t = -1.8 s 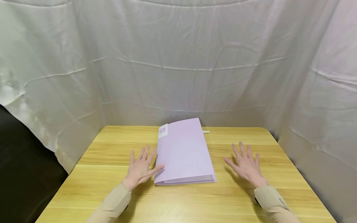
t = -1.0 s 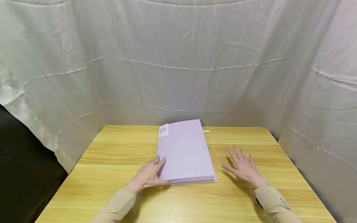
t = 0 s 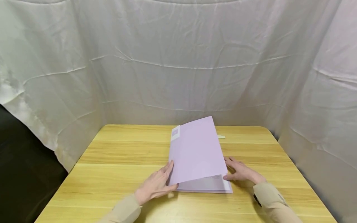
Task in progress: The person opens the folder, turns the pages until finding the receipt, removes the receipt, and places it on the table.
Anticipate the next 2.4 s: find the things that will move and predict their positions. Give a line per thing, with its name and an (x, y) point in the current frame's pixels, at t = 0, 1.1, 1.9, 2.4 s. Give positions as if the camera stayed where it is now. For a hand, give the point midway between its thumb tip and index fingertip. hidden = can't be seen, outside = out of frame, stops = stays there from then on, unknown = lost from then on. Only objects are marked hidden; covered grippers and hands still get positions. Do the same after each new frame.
lilac plastic folder: (198, 157) (192, 160) (187, 160) (184, 159)
left hand: (177, 172) (175, 153) (165, 140) (157, 142)

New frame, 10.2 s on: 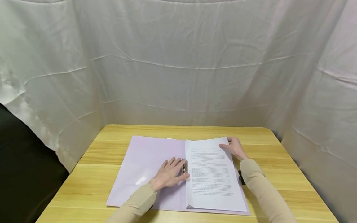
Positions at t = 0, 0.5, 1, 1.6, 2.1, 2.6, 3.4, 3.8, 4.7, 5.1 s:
white page full of printed text: (211, 172) (211, 172) (211, 171) (212, 170) (210, 169) (206, 168) (198, 168) (196, 168) (183, 164) (175, 169)
right hand: (222, 144) (222, 144) (225, 152) (220, 147) (221, 145) (217, 143) (206, 146) (204, 147) (204, 149) (210, 151)

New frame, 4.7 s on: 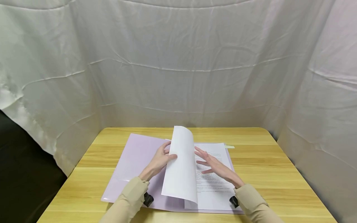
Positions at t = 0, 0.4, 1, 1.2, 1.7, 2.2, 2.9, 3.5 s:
white page full of printed text: (181, 165) (173, 170) (167, 174) stops
left hand: (175, 149) (165, 152) (157, 156) (157, 158) (159, 160) (164, 164) stops
right hand: (200, 150) (206, 151) (214, 152) (215, 151) (217, 148) (218, 144) (221, 141) (222, 142)

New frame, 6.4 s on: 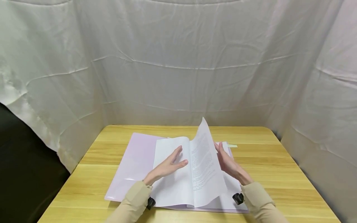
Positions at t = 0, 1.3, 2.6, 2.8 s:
white page of printed paragraphs: (205, 167) (188, 164) (170, 172) (169, 172)
left hand: (185, 153) (182, 145) (159, 155) (158, 155)
right hand: (215, 141) (202, 147) (216, 149) (217, 148)

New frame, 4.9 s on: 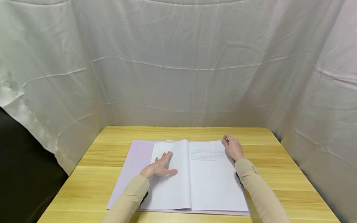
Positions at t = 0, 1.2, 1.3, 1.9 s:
right hand: (225, 140) (220, 147) (220, 148) (224, 145)

